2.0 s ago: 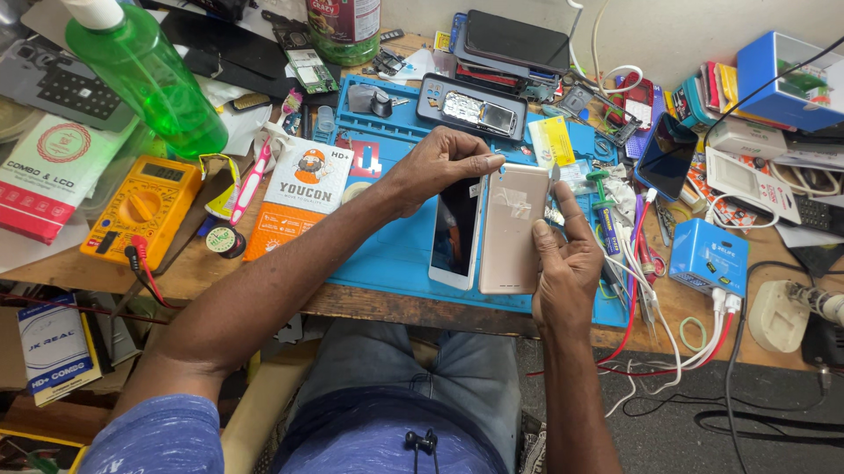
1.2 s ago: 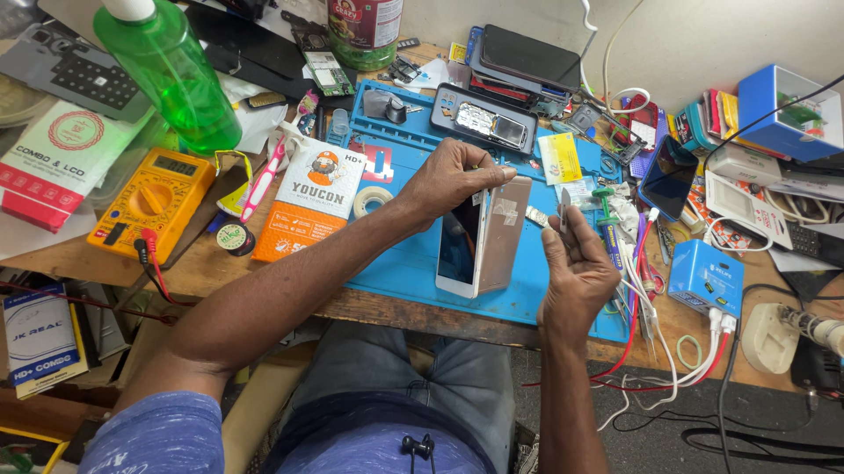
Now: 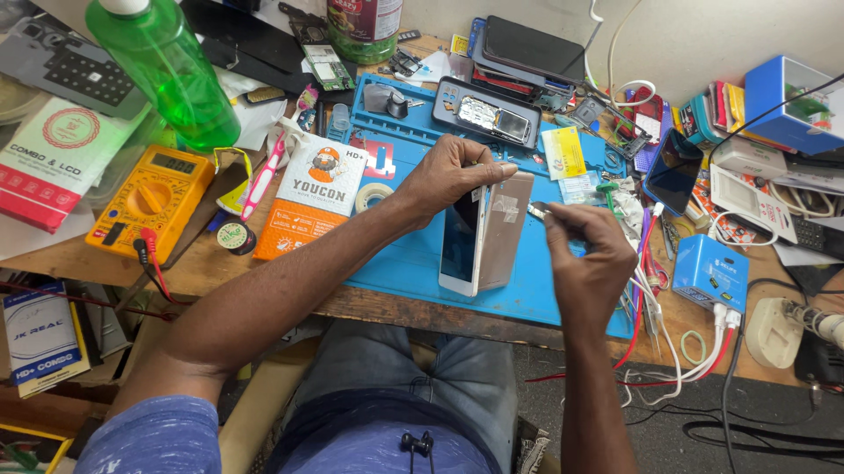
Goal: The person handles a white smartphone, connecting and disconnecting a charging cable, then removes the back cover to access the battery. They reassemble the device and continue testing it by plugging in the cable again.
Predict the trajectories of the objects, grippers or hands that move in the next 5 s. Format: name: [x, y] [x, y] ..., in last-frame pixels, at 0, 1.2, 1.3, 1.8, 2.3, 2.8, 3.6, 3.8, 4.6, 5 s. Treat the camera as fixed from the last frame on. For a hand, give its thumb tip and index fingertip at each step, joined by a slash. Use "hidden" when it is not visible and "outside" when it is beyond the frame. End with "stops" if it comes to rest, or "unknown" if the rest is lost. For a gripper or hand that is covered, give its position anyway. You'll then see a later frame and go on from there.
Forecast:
rose-gold phone back cover: [504, 232] [513, 240] [513, 241] [512, 245] [511, 242] [515, 242] [514, 245] [514, 246] [509, 247] [505, 250]
left hand: [512, 171]/[494, 189] [501, 178]/[495, 191] [502, 178]/[495, 192] [502, 181]/[494, 194] [501, 179]/[494, 194] [499, 178]/[490, 193] stops
right hand: [549, 217]/[556, 204] [517, 207]/[507, 205] [516, 208]/[506, 207] [521, 204]/[511, 209] [520, 204]/[509, 201] [513, 213]/[506, 205] [511, 235]/[502, 223] [514, 228]/[503, 220] [520, 215]/[507, 212] [496, 242]/[498, 222]

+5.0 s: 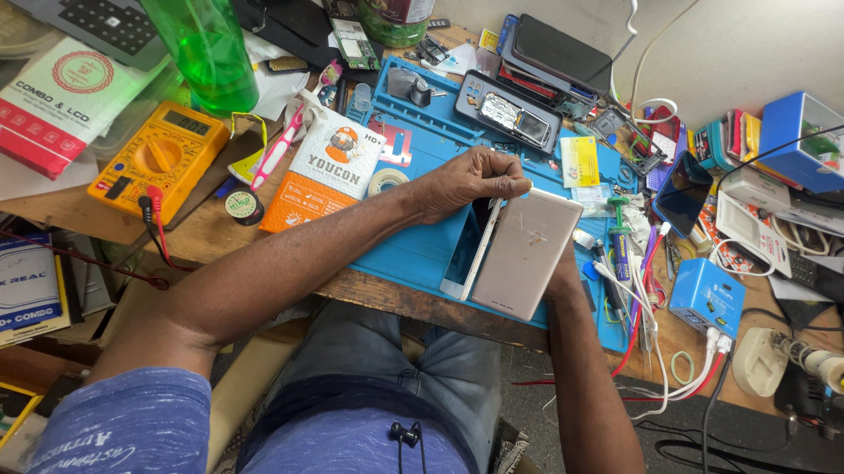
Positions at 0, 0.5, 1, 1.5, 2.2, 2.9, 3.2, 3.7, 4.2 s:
white smartphone: [471, 248] [471, 252] [472, 252] [474, 250] [482, 243] [505, 245] [509, 243] [499, 246] [506, 264]
rose-gold phone back cover: [526, 253] [533, 258] [531, 257] [530, 257] [498, 245] [514, 245] [515, 241] [502, 247] [506, 264]
left hand: [525, 184]/[511, 199] [523, 187]/[514, 205] [523, 186]/[516, 204] [532, 187]/[518, 203] [507, 142]/[530, 186] [512, 179]/[512, 141] [495, 240]/[514, 190] [470, 241]/[498, 213] [505, 279]/[518, 236]
right hand: [509, 244]/[513, 224] [517, 237]/[503, 225] [526, 229]/[517, 220] [551, 271]/[588, 225] [496, 251]/[515, 215] [490, 259]/[534, 204] [484, 261]/[548, 199] [464, 272]/[539, 219] [554, 232]/[547, 216]

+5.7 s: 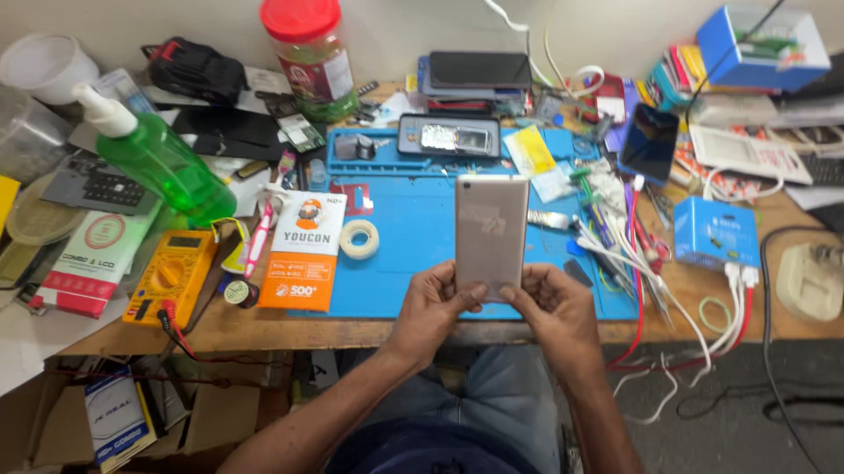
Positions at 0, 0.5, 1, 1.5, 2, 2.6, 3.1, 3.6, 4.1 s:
white smartphone: [491, 240] [486, 244] [472, 240] [489, 265] [484, 264] [492, 280] stops
rose-gold phone back cover: [491, 240] [486, 244] [472, 240] [491, 262] [485, 262] hidden hidden hidden hidden
left hand: [486, 286]/[490, 273] [453, 207]/[465, 200] [436, 191]/[450, 191] [435, 256]/[445, 239] [446, 253]/[458, 237] [461, 260]/[470, 249] stops
right hand: [507, 291]/[509, 278] [516, 288]/[524, 255] [497, 315]/[503, 264] [516, 286]/[520, 261] [517, 289]/[521, 268] [498, 291]/[504, 258] [491, 292]/[486, 258] stops

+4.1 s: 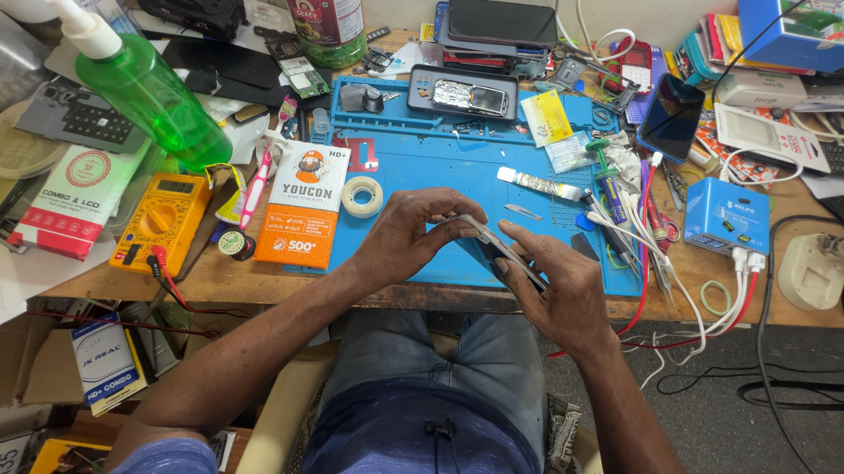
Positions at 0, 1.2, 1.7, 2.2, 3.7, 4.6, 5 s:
white smartphone: [502, 252] [489, 236] [454, 207] [451, 236] [543, 328] [545, 426] [430, 257]
white multi-head charging cable: [632, 233] [632, 233] [632, 233] [632, 233] [632, 233] [639, 235] [656, 199]
left hand: [474, 230]/[483, 216] [447, 192]/[455, 165] [446, 231]/[449, 221] [449, 278]/[451, 229] [528, 327]/[555, 312] [526, 414]/[548, 387] [418, 269]/[442, 245]
right hand: [499, 263]/[504, 221] [507, 256]/[511, 242] [671, 354]/[646, 357] [597, 422]/[595, 419] [675, 412]/[649, 385] [664, 287]/[672, 272] [673, 188]/[679, 180]

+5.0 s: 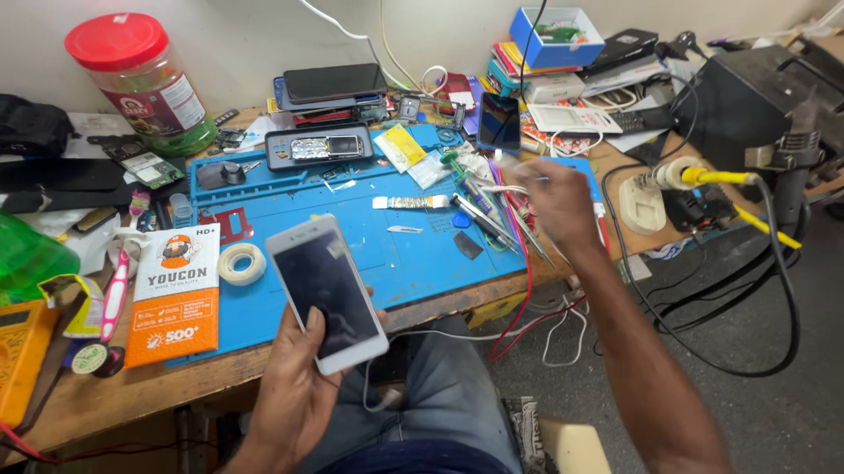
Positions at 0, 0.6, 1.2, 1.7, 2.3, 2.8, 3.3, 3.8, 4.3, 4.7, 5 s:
white smartphone: [326, 294] [365, 214] [342, 221] [333, 221] [330, 225] [340, 227] [333, 229] [348, 247] [368, 268] [377, 271] [378, 273]
white multi-head charging cable: [508, 191] [498, 237] [456, 266] [433, 279] [408, 297] [399, 314] [426, 287] [419, 283] [419, 260] [413, 273] [415, 277]
left hand: [315, 308]/[335, 280] [365, 228]/[368, 207] [349, 233]/[346, 216] [340, 232]/[339, 214] [336, 235]/[336, 219] [339, 235]/[346, 225] [333, 238]/[336, 220] [344, 253]/[336, 227] [350, 279]/[359, 261] stops
right hand: [510, 178]/[514, 171] [499, 229]/[494, 227] [459, 245]/[449, 245] [436, 261]/[432, 256] [392, 304]/[402, 261] [386, 316]/[394, 275] [414, 293]/[430, 262] [429, 283]/[428, 262] [446, 275]/[440, 253] [438, 280]/[426, 259] [448, 288]/[429, 265]

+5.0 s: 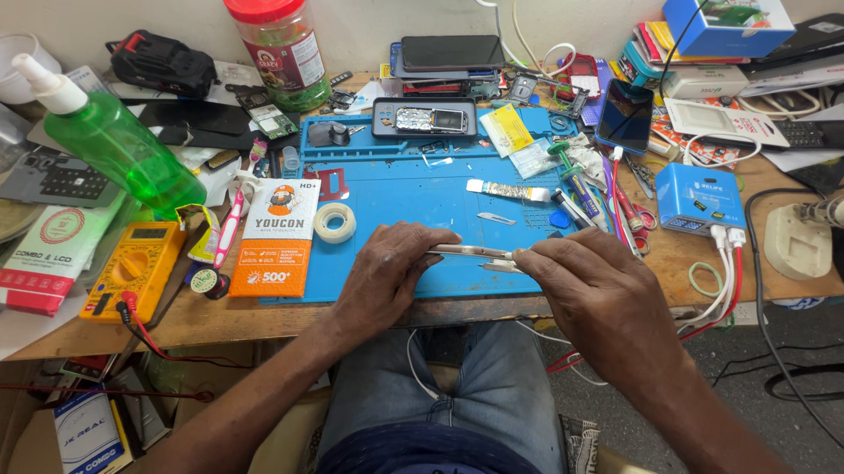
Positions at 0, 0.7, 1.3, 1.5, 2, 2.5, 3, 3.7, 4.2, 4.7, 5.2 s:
white smartphone: [464, 252] [445, 247] [456, 253] [466, 252] [507, 246] [514, 254] [494, 257] [467, 259] [455, 253] stops
white multi-head charging cable: [506, 263] [537, 225] [471, 172] [481, 178] stops
left hand: [438, 258]/[452, 238] [430, 257]/[437, 229] [440, 254]/[447, 223] [440, 263]/[457, 236] [443, 206]/[457, 167] [442, 220]/[445, 217] [410, 215]/[409, 208] [403, 412]/[408, 401] [339, 473]/[352, 458] [382, 431]/[378, 415] [167, 287]/[141, 258]
right hand: [537, 281]/[521, 253] [566, 247]/[586, 199] [458, 308]/[482, 245] [476, 306]/[496, 248] [518, 293]/[529, 240] [526, 295]/[536, 245] [505, 299]/[519, 247] [468, 300]/[490, 250] [469, 412]/[469, 387] [482, 435]/[477, 409] [478, 413]/[476, 392]

